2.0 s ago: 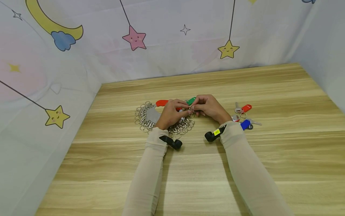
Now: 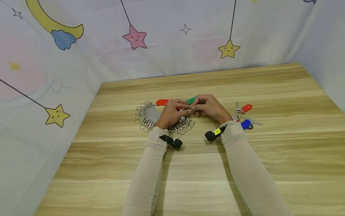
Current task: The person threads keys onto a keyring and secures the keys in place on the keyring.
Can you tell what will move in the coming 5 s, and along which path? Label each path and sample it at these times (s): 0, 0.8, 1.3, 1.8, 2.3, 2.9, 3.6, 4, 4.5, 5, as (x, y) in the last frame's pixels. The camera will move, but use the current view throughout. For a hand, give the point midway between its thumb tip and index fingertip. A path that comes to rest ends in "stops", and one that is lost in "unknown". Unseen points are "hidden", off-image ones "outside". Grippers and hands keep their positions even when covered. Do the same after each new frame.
key with black tag: (196, 110) (198, 103) (201, 102) (200, 105) stops
left hand: (188, 110) (188, 108) (186, 110) (188, 111) (191, 116) (187, 119) (191, 112) (188, 110) stops
right hand: (189, 107) (188, 105) (192, 104) (203, 92) (242, 68) (248, 69) (250, 79) stops

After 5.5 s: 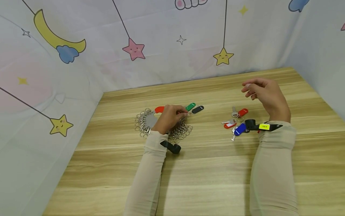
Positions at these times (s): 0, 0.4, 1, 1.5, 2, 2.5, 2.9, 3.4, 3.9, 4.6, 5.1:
key with red tag: (240, 113) (240, 113) (236, 113) (237, 95) (233, 95) (230, 101) (231, 101) (234, 101) (227, 105) (226, 107) (211, 114)
right hand: (241, 85) (240, 93) (235, 115) (235, 90) (226, 89) (224, 94) (223, 92) (226, 91) (220, 98) (219, 100) (200, 107)

